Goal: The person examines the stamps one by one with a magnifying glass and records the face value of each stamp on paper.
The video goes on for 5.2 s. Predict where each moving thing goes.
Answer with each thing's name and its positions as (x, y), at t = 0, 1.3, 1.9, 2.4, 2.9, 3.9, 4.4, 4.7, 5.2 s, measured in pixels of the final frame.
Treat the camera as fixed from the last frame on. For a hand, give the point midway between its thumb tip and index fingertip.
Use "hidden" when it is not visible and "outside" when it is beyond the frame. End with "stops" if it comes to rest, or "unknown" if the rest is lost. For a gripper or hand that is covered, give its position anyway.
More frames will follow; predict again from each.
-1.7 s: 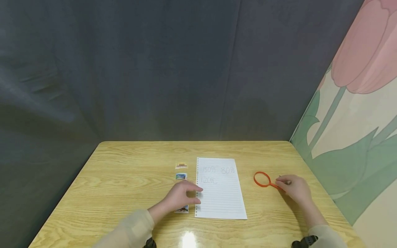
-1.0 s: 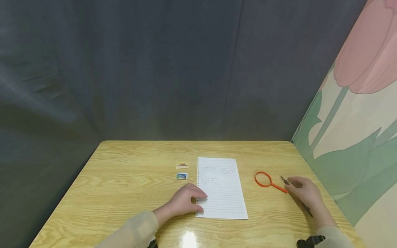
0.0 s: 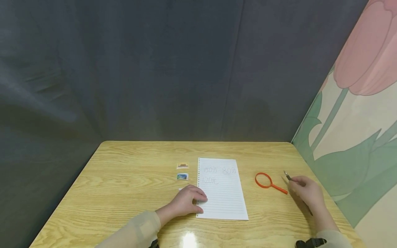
black and clear pen: (298, 192) (257, 175) (244, 173) (243, 174) (241, 175) (245, 177) (243, 178) (247, 176) (245, 175)
right hand: (295, 181) (246, 173) (236, 177) (235, 177) (234, 180) (237, 182) (236, 182) (238, 180) (237, 179)

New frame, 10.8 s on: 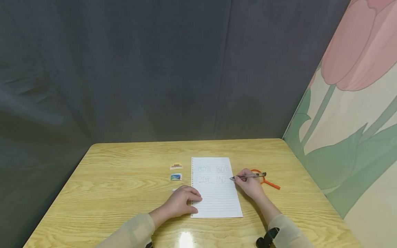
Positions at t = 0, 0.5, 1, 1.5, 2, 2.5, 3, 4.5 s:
black and clear pen: (248, 176) (247, 176) (248, 177) (248, 178) (251, 179) (253, 179) (251, 184) (285, 186)
right hand: (241, 179) (240, 179) (241, 180) (240, 181) (244, 182) (244, 179) (243, 177) (279, 173)

